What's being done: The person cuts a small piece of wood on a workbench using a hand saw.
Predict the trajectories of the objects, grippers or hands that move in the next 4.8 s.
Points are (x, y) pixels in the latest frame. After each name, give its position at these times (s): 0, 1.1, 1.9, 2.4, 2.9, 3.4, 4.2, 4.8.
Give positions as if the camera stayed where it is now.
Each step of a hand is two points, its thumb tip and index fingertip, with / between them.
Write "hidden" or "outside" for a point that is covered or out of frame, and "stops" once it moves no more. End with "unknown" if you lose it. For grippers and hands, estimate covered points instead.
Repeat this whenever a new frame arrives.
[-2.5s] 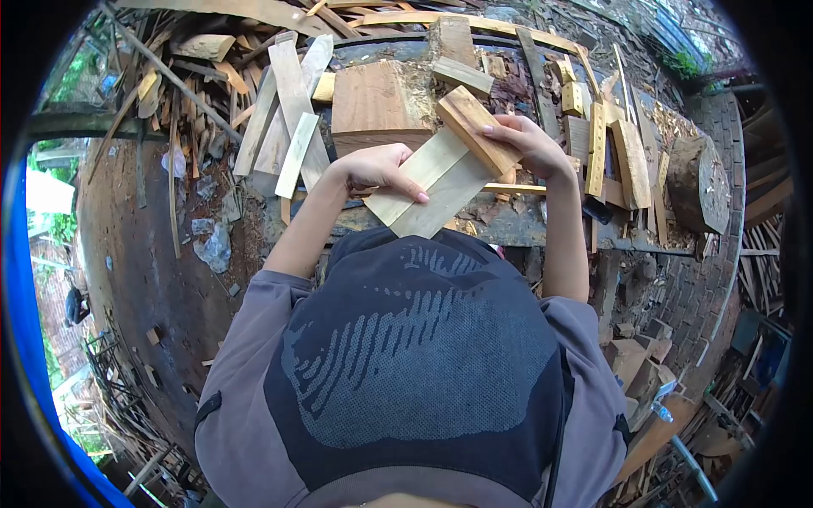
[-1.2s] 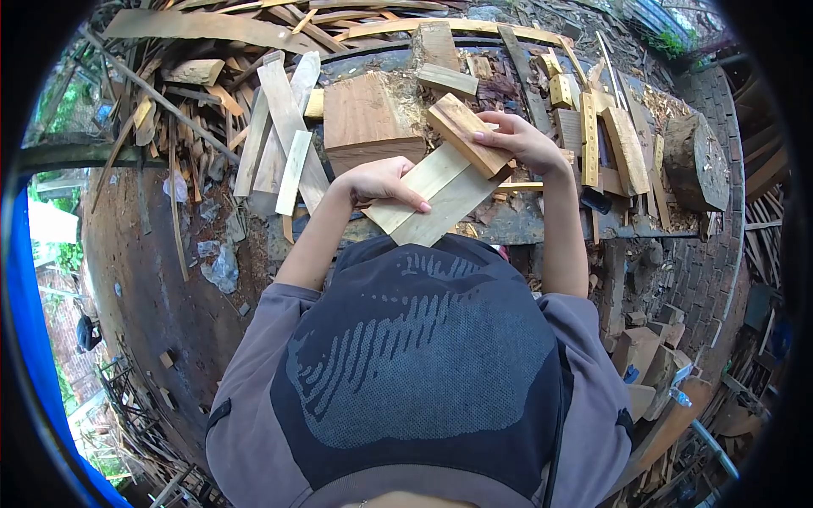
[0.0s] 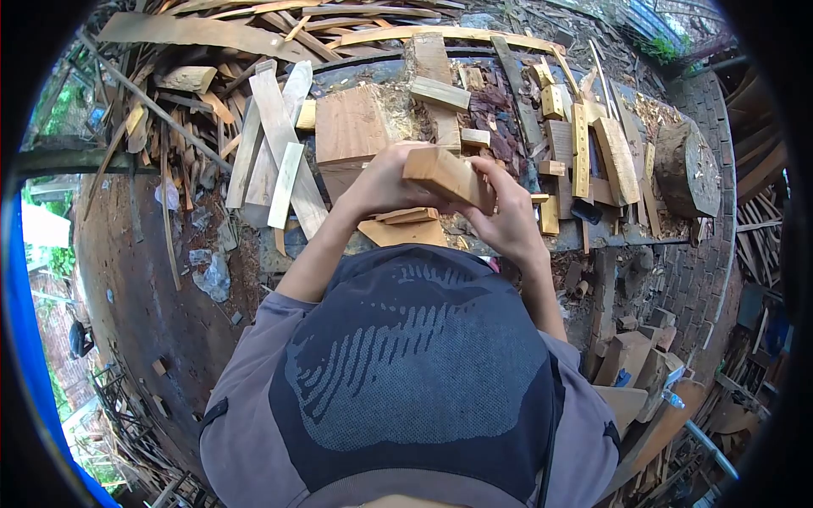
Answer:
orange-brown wooden block: (447, 178) (445, 193) (433, 193) (394, 179) (345, 134) (365, 141) (375, 95) (413, 152)
grey-green wooden block: (440, 94) (440, 94) (440, 94) (422, 91) (432, 115) (454, 138) (462, 147) (454, 159)
thin pale wooden slat: hidden (379, 257) (371, 251) (343, 253) (341, 195) (374, 200) (358, 151) (348, 118)
thin greyish wooden slat: hidden (406, 250) (396, 255) (372, 249) (373, 186) (402, 190) (352, 153) hidden
left hand: (444, 206)/(449, 163) (420, 219)/(428, 192) (444, 225)/(427, 193) (408, 206)/(388, 175) (368, 149)/(353, 129) (375, 143)/(391, 146) (381, 97)/(359, 79) (426, 191)/(423, 126)
right hand: (463, 204)/(471, 160) (453, 214)/(456, 168) (449, 203)/(442, 181) (427, 106)/(437, 73) (443, 119)/(446, 91) (468, 140)/(452, 120) (462, 144)/(458, 134) (435, 193)/(446, 136)

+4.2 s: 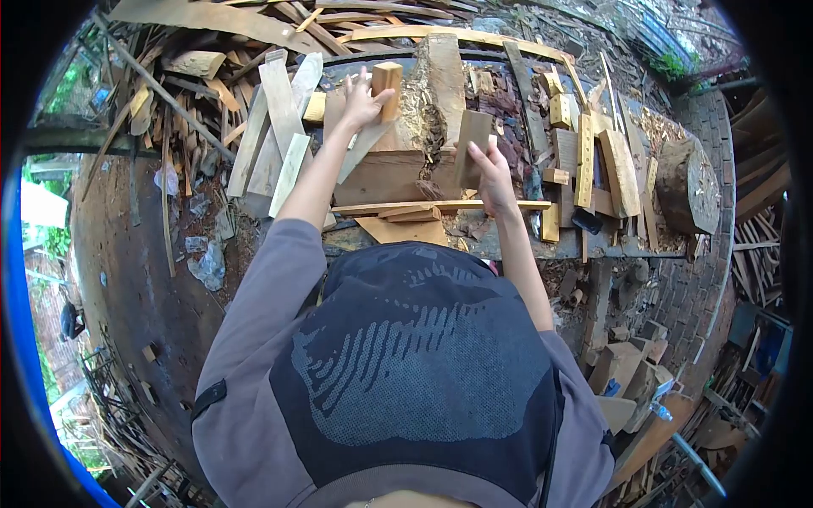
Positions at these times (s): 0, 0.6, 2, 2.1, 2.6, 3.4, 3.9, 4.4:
orange-brown wooden block: (386, 91) (430, 152) (431, 190) (430, 189) (420, 184) (419, 178) (422, 175) (435, 175)
grey-green wooden block: (473, 150) (471, 161) (457, 194) (454, 192) (442, 185) (461, 177) (452, 176) (460, 178)
thin pale wooden slat: (365, 139) (352, 107) stops
left hand: (392, 94)/(371, 74) (441, 191)/(442, 126) (450, 188)/(442, 167) (444, 183)/(436, 172) (433, 174)/(426, 168) (421, 166)/(407, 154) (422, 152)/(416, 142) (446, 160)/(430, 144)
right hand: (473, 147)/(469, 136) (449, 194)/(464, 138) (453, 192)/(451, 167) (452, 180)/(445, 179) (442, 182)/(439, 174) (464, 173)/(471, 163) (452, 159)/(469, 159) (454, 156)/(473, 157)

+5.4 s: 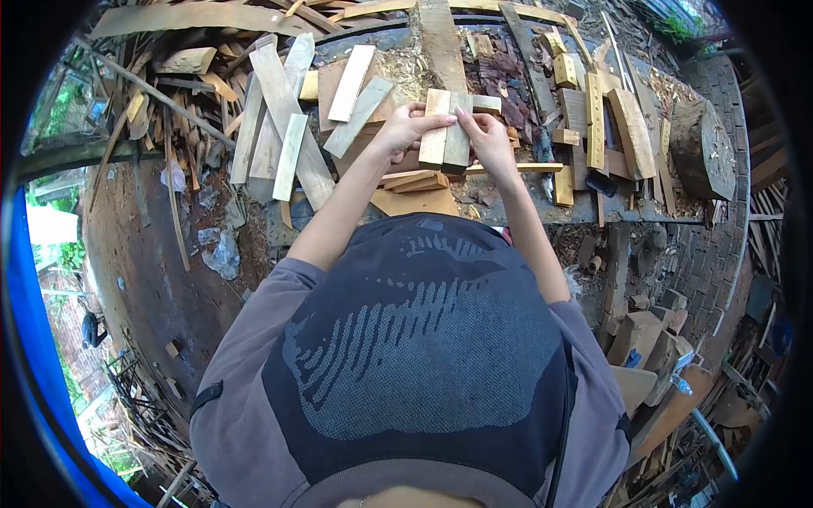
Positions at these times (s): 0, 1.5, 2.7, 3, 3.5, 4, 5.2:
orange-brown wooden block: (434, 127) (441, 83) (355, 96) (355, 90) (359, 105) stops
grey-green wooden block: (459, 130) (462, 83) (388, 83) (385, 83) (386, 92) stops
left hand: (451, 120)/(431, 109) (453, 74)/(443, 84) (361, 94)/(352, 95) (361, 98)/(348, 107) (342, 108)/(340, 116) (316, 170)/(315, 174) (290, 262)/(268, 259)
right hand: (459, 111)/(464, 120) (463, 72)/(469, 74) (380, 100)/(400, 91) (376, 102)/(400, 92) (350, 378)/(328, 365) (322, 394)/(320, 382) (454, 280)/(478, 266)

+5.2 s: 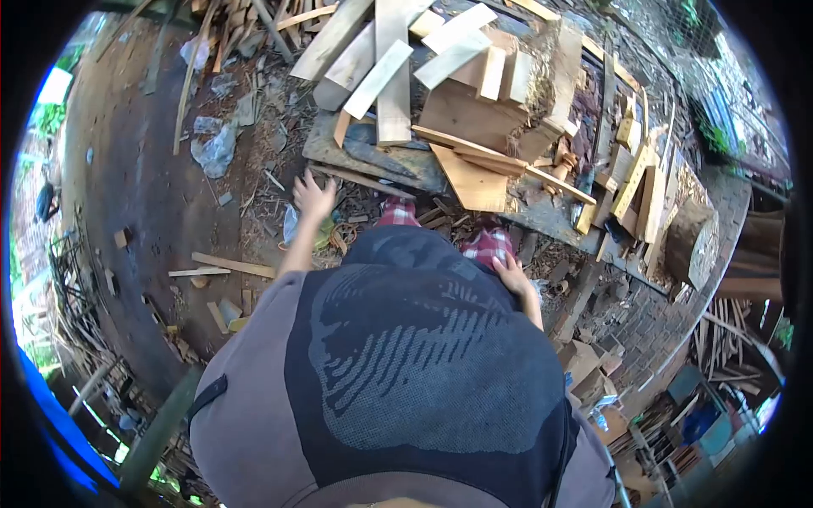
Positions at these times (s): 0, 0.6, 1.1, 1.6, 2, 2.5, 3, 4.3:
left hand: (334, 181)/(305, 169) (380, 321)/(362, 323) (357, 302)/(342, 301) (305, 312)/(296, 313) (331, 326)/(324, 326) (257, 338)/(257, 340) (252, 322)/(257, 326) (167, 324)/(175, 325)
right hand: (493, 258)/(508, 253) (506, 220)/(503, 229) (469, 218)/(467, 229) (435, 225)/(440, 223) (432, 212)/(435, 219) (348, 187)/(356, 193) (265, 145)/(275, 146) (118, 226)/(123, 220)

